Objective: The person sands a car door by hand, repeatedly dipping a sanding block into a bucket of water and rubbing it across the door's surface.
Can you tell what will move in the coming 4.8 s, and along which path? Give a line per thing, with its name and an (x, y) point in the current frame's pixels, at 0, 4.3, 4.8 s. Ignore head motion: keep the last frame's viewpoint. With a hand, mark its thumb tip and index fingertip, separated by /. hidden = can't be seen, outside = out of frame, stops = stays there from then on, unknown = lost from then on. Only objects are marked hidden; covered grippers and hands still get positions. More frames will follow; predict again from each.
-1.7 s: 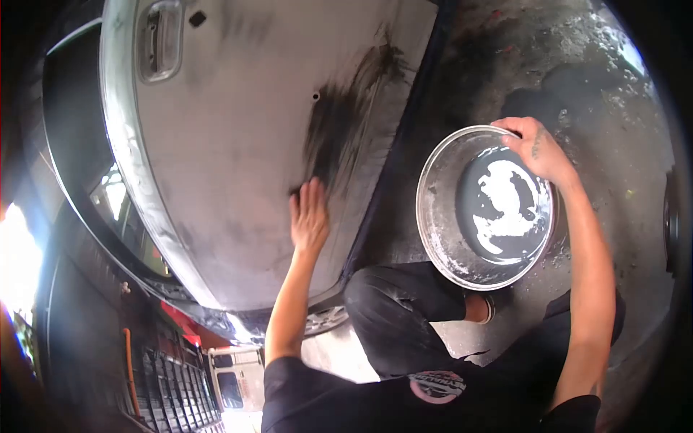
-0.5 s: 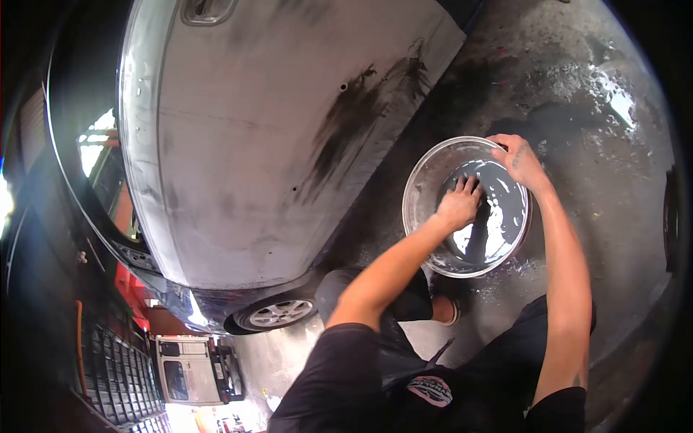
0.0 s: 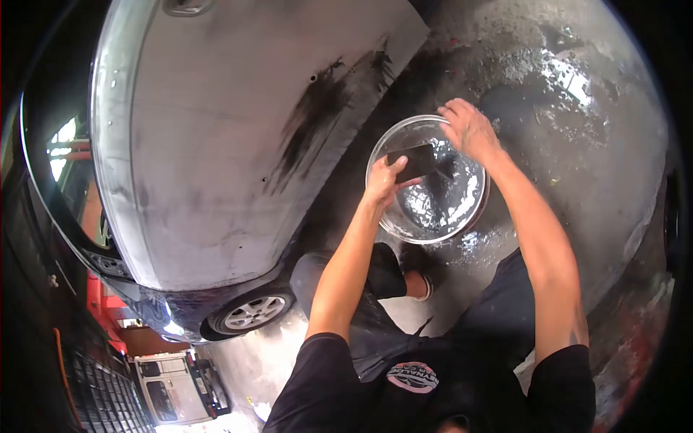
round metal basin: (427, 180) (422, 197) (422, 197)

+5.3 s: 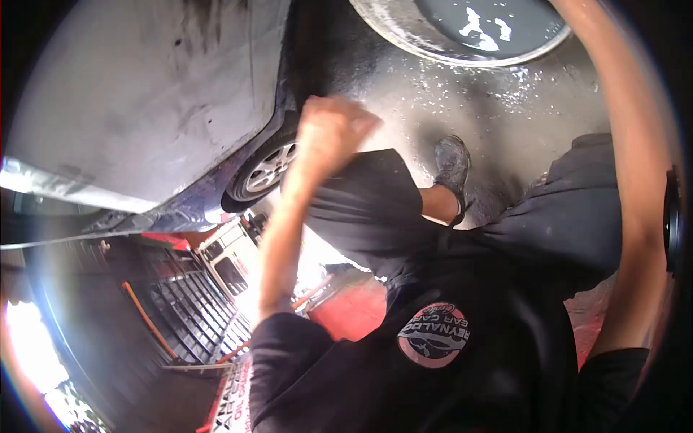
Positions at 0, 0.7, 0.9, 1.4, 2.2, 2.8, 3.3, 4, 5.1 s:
left hand: (348, 121)/(342, 115) (253, 126)/(273, 117) (328, 127)/(352, 129) (296, 139)/(303, 134) (595, 182)/(587, 188) (593, 226)/(591, 227) (526, 246)/(538, 252) (28, 190)/(19, 195) unknown

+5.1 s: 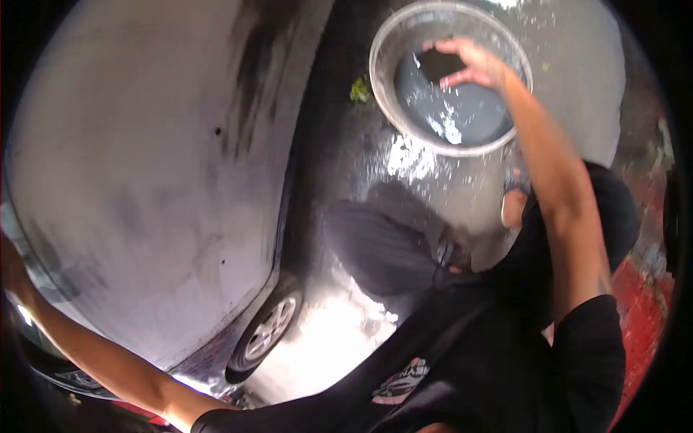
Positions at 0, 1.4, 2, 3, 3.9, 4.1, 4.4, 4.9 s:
dark sanding block: (440, 64) (290, 12) (286, 64) (283, 63) (273, 137) (281, 56) (273, 148) (266, 120)
right hand: (437, 44)/(426, 49) (264, 31)/(290, 6) (267, 78)/(284, 42) (260, 97)/(277, 57) (259, 169)/(263, 129) (256, 95)/(276, 56) (269, 185)/(263, 145) (250, 151)/(263, 107)

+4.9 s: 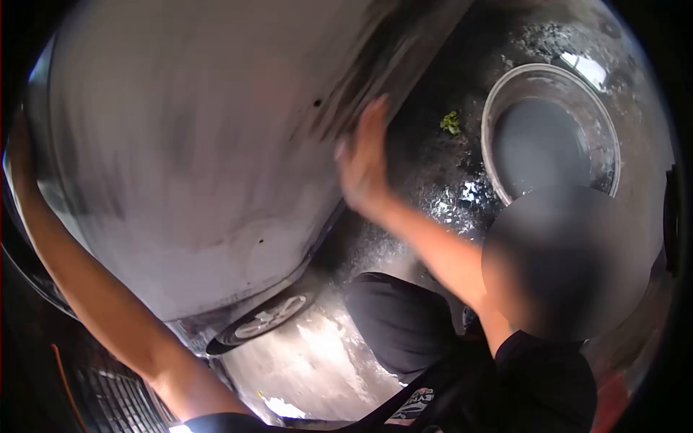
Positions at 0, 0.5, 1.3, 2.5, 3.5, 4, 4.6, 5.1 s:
dark sanding block: (370, 117) (357, 147) (392, 93) (367, 135) (436, 2) outside (428, 26) outside
right hand: (340, 142)/(372, 103) (331, 171)/(355, 131) (364, 111)/(392, 80) (341, 160)/(367, 124) (409, 0)/outside outside (399, 33)/(426, 14) outside

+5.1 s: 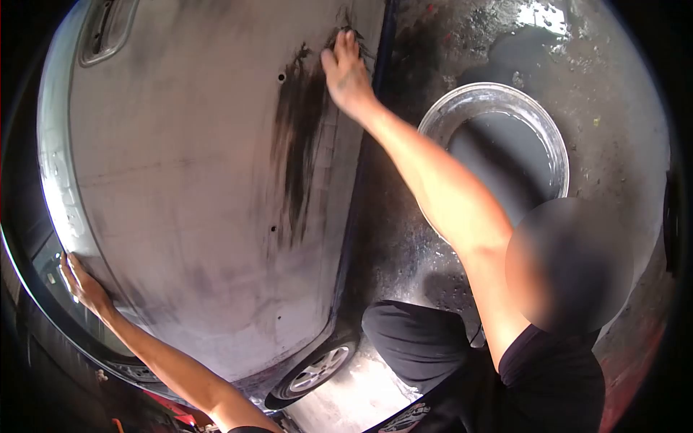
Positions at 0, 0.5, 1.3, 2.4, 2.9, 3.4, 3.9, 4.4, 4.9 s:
dark sanding block: (344, 48) (339, 62) (343, 57) (328, 150) (324, 123) (334, 67) (335, 77) (329, 124) (358, 58)
left hand: (69, 256)/(63, 251) (68, 257)/(62, 252) (68, 256)/(62, 251) (68, 255)/(62, 248) (68, 256)/(62, 249) (67, 255)/(63, 249) (68, 255)/(61, 249) (69, 259)/(63, 252) (86, 263)/(66, 259)
right hand: (323, 54)/(343, 34) (314, 77)/(336, 51) (318, 69)/(339, 42) (305, 174)/(323, 136) (297, 148)/(322, 110) (311, 75)/(334, 51) (312, 80)/(332, 52) (305, 136)/(327, 102) (350, 63)/(355, 53)

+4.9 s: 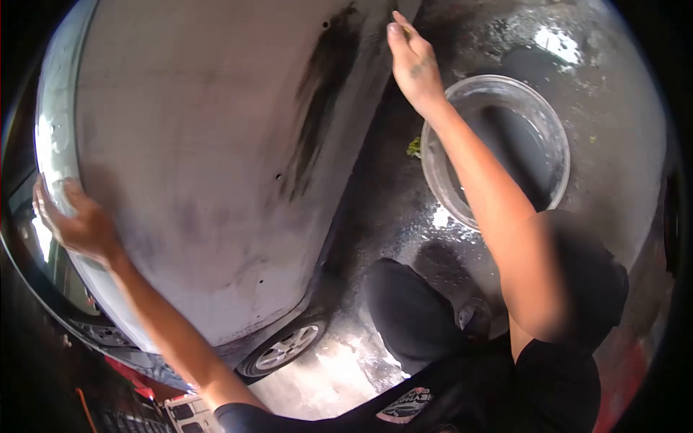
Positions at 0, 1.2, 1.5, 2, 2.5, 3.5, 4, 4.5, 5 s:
dark sanding block: (397, 26) (531, 91) (533, 89) (533, 89) (530, 89) (488, 170) (500, 133) (503, 148) (306, 34)
left hand: (63, 181)/(41, 174) (354, 142)/(363, 97) (320, 213)/(331, 177) (398, 14)/outside (352, 177)/(364, 144) (488, 190)/(470, 187) (492, 144)/(491, 135) (480, 140)/(479, 123) (344, 69)/(328, 26)
right hand: (392, 26)/(393, 22) (528, 100)/(534, 89) (532, 99)/(537, 91) (530, 102)/(537, 90) (526, 100)/(534, 88) (497, 166)/(495, 162) (517, 126)/(500, 119) (513, 138)/(492, 129) (521, 90)/(512, 73)

